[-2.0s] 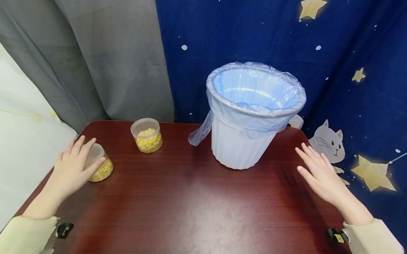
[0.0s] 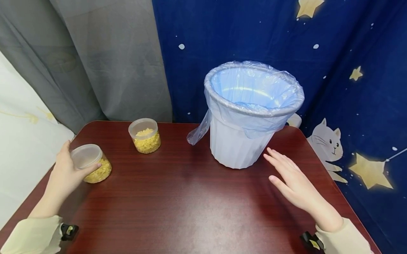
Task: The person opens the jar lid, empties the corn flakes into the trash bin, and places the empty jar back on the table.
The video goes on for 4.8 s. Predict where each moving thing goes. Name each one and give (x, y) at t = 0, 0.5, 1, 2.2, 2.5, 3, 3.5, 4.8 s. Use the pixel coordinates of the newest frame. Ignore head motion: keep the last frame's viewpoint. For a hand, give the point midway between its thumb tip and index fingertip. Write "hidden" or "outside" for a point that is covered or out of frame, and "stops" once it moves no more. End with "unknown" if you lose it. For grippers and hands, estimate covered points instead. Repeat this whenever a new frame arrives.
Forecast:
clear plastic jar of corn flakes: (93, 165) (94, 165) (99, 163) (119, 161) (124, 161) (135, 162) (142, 163) (164, 168)
translucent round jar lid: (86, 156) (88, 156) (93, 154) (114, 152) (119, 152) (131, 153) (139, 155) (161, 159)
left hand: (78, 152) (80, 151) (85, 149) (106, 146) (112, 146) (125, 147) (134, 149) (155, 154)
right hand: (263, 166) (257, 167) (252, 166) (236, 166) (229, 166) (223, 168) (221, 169) (214, 172)

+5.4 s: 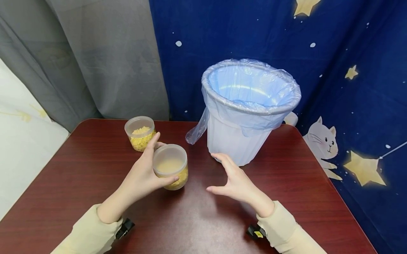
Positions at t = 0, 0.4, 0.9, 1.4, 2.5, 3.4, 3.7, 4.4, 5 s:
clear plastic jar of corn flakes: (171, 169) (177, 172) (186, 177) (192, 183) (197, 191) (198, 193) stops
translucent round jar lid: (170, 160) (177, 163) (185, 169) (191, 175) (197, 184) (198, 187) stops
left hand: (164, 156) (171, 159) (181, 165) (187, 171) (195, 182) (197, 184) (198, 185) (197, 186) (200, 191)
right hand: (205, 172) (202, 174) (198, 182) (194, 186) (195, 190) stops

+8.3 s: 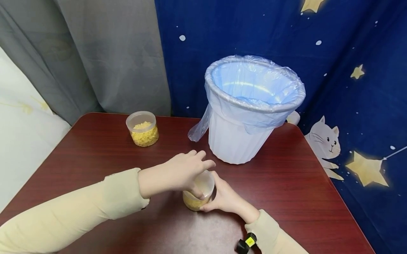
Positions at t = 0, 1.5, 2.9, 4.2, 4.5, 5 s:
left hand: (205, 184) (204, 191) (205, 186) (199, 192) (200, 192) (200, 189)

